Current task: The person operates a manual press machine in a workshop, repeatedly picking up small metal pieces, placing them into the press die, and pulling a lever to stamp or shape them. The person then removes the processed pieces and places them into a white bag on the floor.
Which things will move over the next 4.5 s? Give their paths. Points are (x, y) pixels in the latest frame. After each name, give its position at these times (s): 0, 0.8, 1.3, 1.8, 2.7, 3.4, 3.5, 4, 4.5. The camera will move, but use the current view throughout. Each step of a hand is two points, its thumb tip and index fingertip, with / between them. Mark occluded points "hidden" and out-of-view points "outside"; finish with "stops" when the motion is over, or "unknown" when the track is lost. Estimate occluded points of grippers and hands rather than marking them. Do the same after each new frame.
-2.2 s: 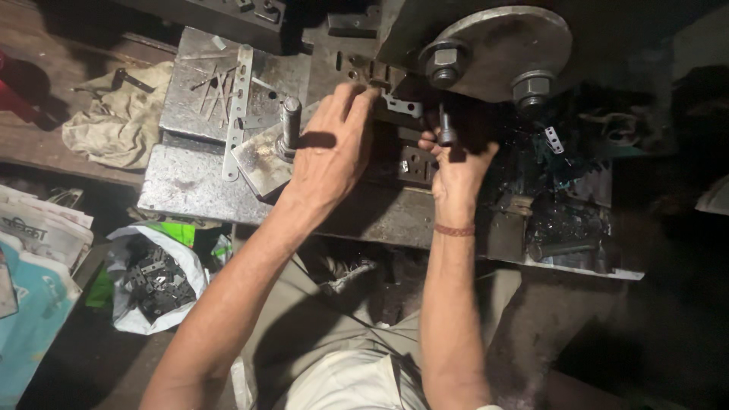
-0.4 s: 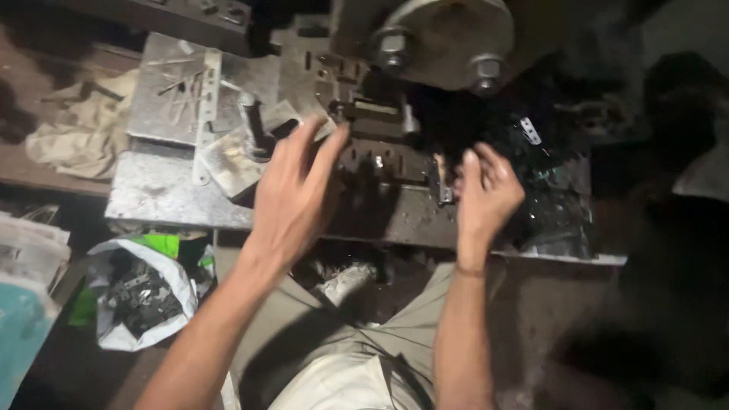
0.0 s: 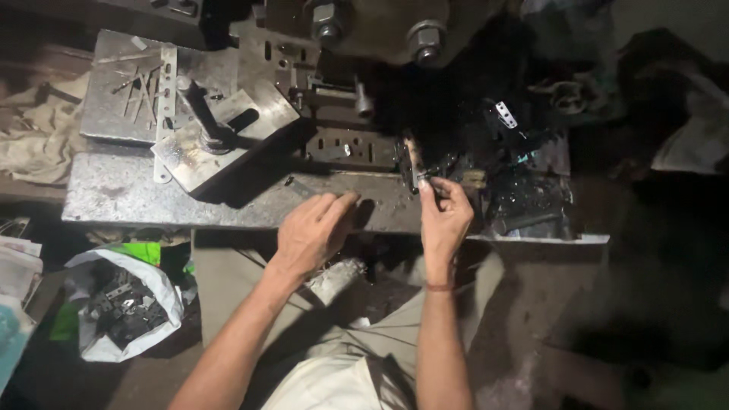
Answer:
perforated metal plate: hidden hidden (420, 160) (418, 170) (383, 142) (382, 134) (389, 138) (405, 188) (339, 112)
small shiny metal offcut: (347, 149) (336, 150) (312, 189) stops
left hand: (345, 220)/(353, 195) (325, 198)/(330, 169) (276, 217)/(292, 189) (315, 234)/(327, 208) (306, 153)/(294, 113) (284, 134)/(295, 100) (297, 131)/(307, 99) (270, 208)/(281, 176) (289, 158)/(285, 125)
right hand: (423, 185)/(433, 176) (418, 167)/(424, 161) (427, 164)/(433, 163) (417, 165)/(424, 161) (385, 163)/(392, 150) (388, 140)/(385, 137) (396, 150)/(395, 149) (407, 182)/(408, 174) (367, 127)/(383, 121)

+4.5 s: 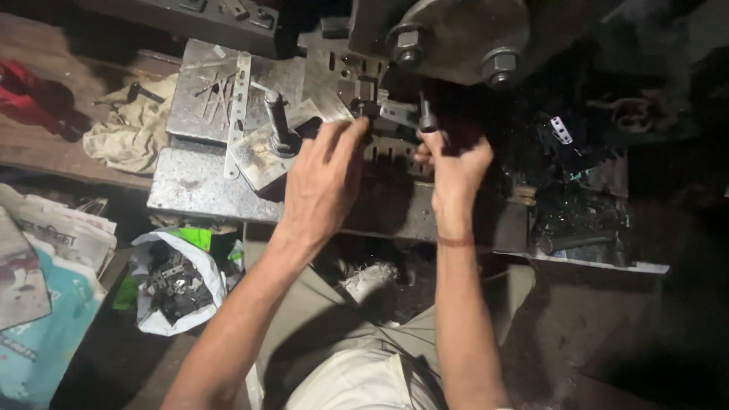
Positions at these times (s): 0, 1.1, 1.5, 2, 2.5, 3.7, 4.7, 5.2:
perforated metal plate: (401, 113) (408, 96) (403, 96) (452, 167) (452, 167) hidden hidden hidden
perforated metal plate: hidden hidden hidden hidden hidden (419, 198) (435, 120) (445, 151)
left hand: (358, 152)/(362, 119) (355, 119)/(367, 78) (343, 119)/(359, 72) (388, 208)/(397, 187) (390, 212)/(401, 196) (411, 193)/(405, 196) (359, 118)/(357, 87) (400, 162)/(400, 137)
right hand: (428, 130)/(445, 125) (428, 122)/(437, 119) (435, 120)/(434, 103) (470, 196)/(482, 185) (460, 193)/(478, 192) (426, 206)/(437, 187) (446, 135)/(448, 128) (442, 161)/(445, 150)

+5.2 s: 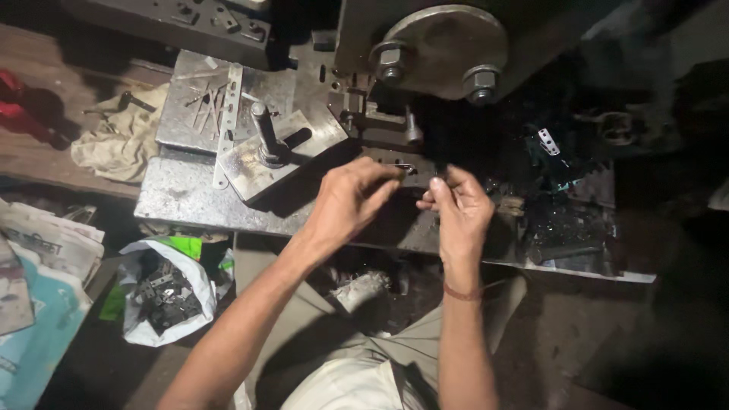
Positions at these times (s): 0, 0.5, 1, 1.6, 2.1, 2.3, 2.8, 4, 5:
perforated metal plate: (440, 177) (393, 113) (402, 115) (401, 114) (461, 195) (461, 195) (461, 195) hidden hidden
perforated metal plate: hidden hidden hidden hidden hidden hidden hidden (404, 216) (435, 170)
left hand: (396, 185)/(396, 161) (353, 137)/(353, 94) (352, 133)/(367, 98) (358, 137)/(367, 103) (363, 171)/(375, 136) (392, 188)/(407, 159) (314, 224)/(320, 206) (385, 221)/(380, 179) (357, 145)/(385, 113)
right hand: (436, 181)/(439, 170) (433, 135)/(464, 125) (427, 135)/(431, 133) (430, 138)/(432, 130) (474, 168)/(481, 163) (472, 205)/(483, 195) (450, 222)/(461, 212) (413, 236)/(418, 217) (446, 182)/(448, 176)

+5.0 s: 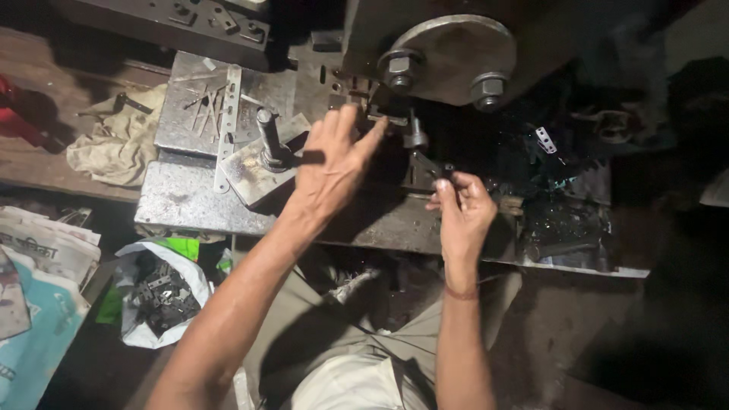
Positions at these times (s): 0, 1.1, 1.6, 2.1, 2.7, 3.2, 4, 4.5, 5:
perforated metal plate: (431, 167) (402, 139) (393, 112) (401, 113) (449, 180) (449, 180) hidden hidden hidden
perforated metal plate: hidden hidden hidden hidden hidden hidden (452, 228) (431, 206) (406, 115)
angled perforated metal strip: hidden hidden hidden hidden (368, 195) (345, 188) (345, 188) hidden hidden
left hand: (354, 144)/(380, 112) (347, 193)/(353, 165) (348, 143)/(363, 104) (351, 139)/(367, 100) (354, 213)/(368, 181) (397, 237)/(404, 224) (437, 217)/(432, 211) (376, 187)/(373, 161) (342, 142)/(367, 89)
right hand: (442, 179)/(444, 173) (431, 157)/(445, 153) (424, 132)/(443, 129) (425, 126)/(425, 135) (473, 184)/(483, 174) (461, 214)/(476, 200) (459, 244)/(464, 239) (431, 210)/(439, 191) (424, 139)/(427, 154)

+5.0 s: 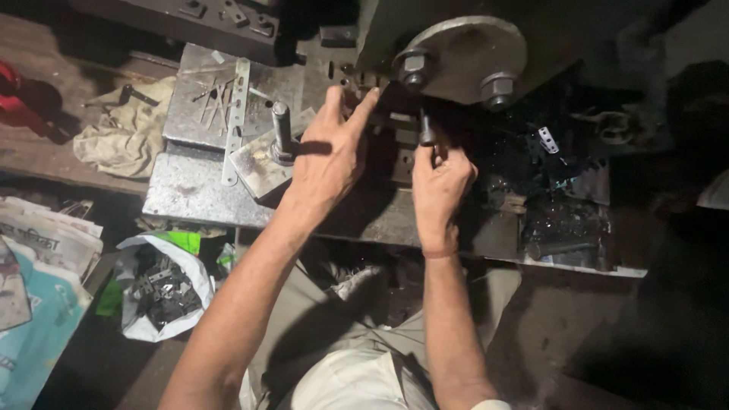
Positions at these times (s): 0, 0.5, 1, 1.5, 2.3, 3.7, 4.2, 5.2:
perforated metal plate: (408, 117) (430, 145) (414, 146) (399, 120) (398, 131) (401, 120) (451, 173) hidden
left hand: (344, 143)/(370, 90) (357, 137)/(364, 97) (356, 136)/(352, 88) (365, 129)/(355, 89) (358, 155)/(362, 124) (349, 137)/(358, 95) (398, 233)/(406, 213) (414, 235)/(408, 216)
right hand: (425, 141)/(428, 156) (434, 159)/(437, 155) (428, 161)/(429, 158) (420, 142)/(425, 155) (429, 150)/(446, 146) (432, 141)/(432, 135) (470, 213)/(479, 202) (417, 254)/(420, 242)

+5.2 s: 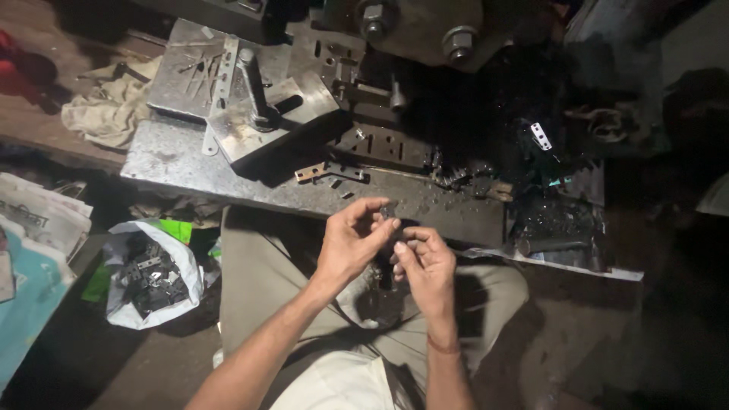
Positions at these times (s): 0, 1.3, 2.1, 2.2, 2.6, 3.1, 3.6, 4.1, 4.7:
perforated metal plate: (391, 228) (418, 115) (419, 122) (423, 131) (429, 136) (380, 106) (427, 141) (377, 103) (376, 99)
left hand: (394, 223)/(390, 204) (320, 118)/(345, 72) (332, 112)/(324, 72) (330, 111)/(320, 69) (327, 110)/(319, 68) (328, 107)/(318, 68) (328, 107)/(321, 66) (327, 112)/(325, 67) (321, 117)/(340, 81)
right hand: (399, 246)/(403, 233) (412, 130)/(416, 127) (418, 131)/(421, 124) (424, 133)/(429, 127) (429, 134)/(427, 127) (407, 126)/(409, 141) (425, 155)/(417, 143) (413, 127)/(433, 121) (399, 109)/(405, 106)

